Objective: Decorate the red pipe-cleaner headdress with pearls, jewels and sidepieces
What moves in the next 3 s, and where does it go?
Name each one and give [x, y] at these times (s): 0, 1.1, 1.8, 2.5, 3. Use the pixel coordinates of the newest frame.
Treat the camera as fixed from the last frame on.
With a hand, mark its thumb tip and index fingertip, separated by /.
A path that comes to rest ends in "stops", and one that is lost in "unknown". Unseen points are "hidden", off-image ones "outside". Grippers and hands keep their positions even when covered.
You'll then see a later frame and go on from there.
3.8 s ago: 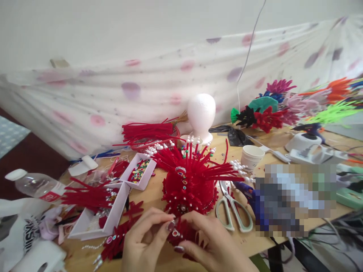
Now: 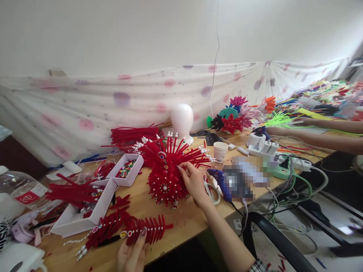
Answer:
right hand: [179, 168]/[179, 169] [184, 163]/[180, 163] [185, 165]/[184, 164] [183, 163]/[182, 162] [183, 163]/[180, 162]

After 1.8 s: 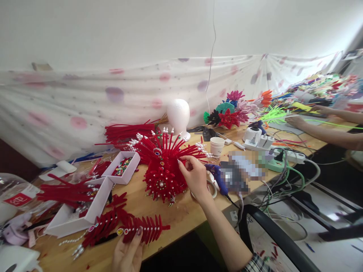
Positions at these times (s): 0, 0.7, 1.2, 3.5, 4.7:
red jeweled pipe-cleaner feather piece: [144, 229] [143, 229] [142, 230] [144, 232] [145, 214]
left hand: [140, 229]/[132, 226] [140, 228]/[133, 224] [139, 232]/[132, 227] [142, 229]/[135, 227] [150, 222]/[136, 208]
right hand: [181, 160]/[180, 160] [179, 158]/[178, 158] [179, 159]/[177, 158] [177, 159]/[177, 159] [167, 228]/[165, 217]

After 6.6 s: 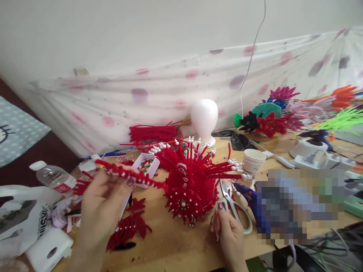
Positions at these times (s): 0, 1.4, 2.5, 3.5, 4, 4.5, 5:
red jeweled pipe-cleaner feather piece: hidden [165, 160] [166, 164] [163, 164] [168, 157] [168, 150] [181, 151]
right hand: [221, 208]/[218, 234] [209, 208]/[211, 236] [211, 210]/[213, 240] [210, 210]/[212, 240] [207, 211]/[211, 239] [207, 212]/[210, 236] [207, 212]/[209, 236]

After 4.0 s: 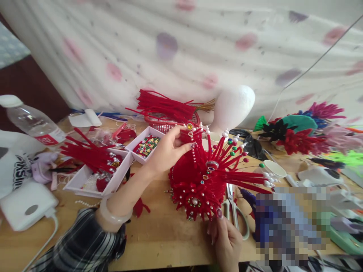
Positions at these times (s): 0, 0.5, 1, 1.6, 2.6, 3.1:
red jeweled pipe-cleaner feather piece: [193, 147] [197, 139] [216, 146] [220, 148] [209, 118] [225, 116]
left hand: [193, 144]/[191, 132] [198, 139]/[190, 128] [220, 155]/[220, 138] [224, 149]/[225, 143] [212, 115]/[217, 106] [232, 111]/[228, 107]
right hand: [218, 215]/[212, 240] [215, 214]/[209, 234] [214, 214]/[208, 234] [220, 218]/[212, 239] [220, 218]/[215, 241] [221, 217]/[209, 218]

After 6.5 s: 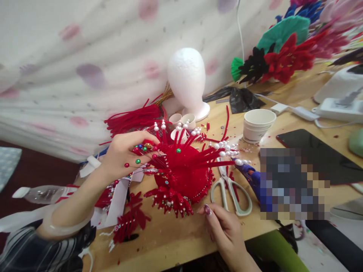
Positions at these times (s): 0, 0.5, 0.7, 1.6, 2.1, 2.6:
red jeweled pipe-cleaner feather piece: [154, 156] [153, 148] [150, 150] [151, 149] [151, 151] [150, 154]
left hand: [157, 152]/[157, 148] [159, 153]/[156, 141] [154, 155]/[155, 146] [145, 138]/[154, 136] stops
right hand: [206, 211]/[196, 214] [206, 209]/[198, 212] [197, 198]/[191, 190] [177, 181]/[175, 170] [180, 188]/[180, 174] [195, 199]/[195, 180]

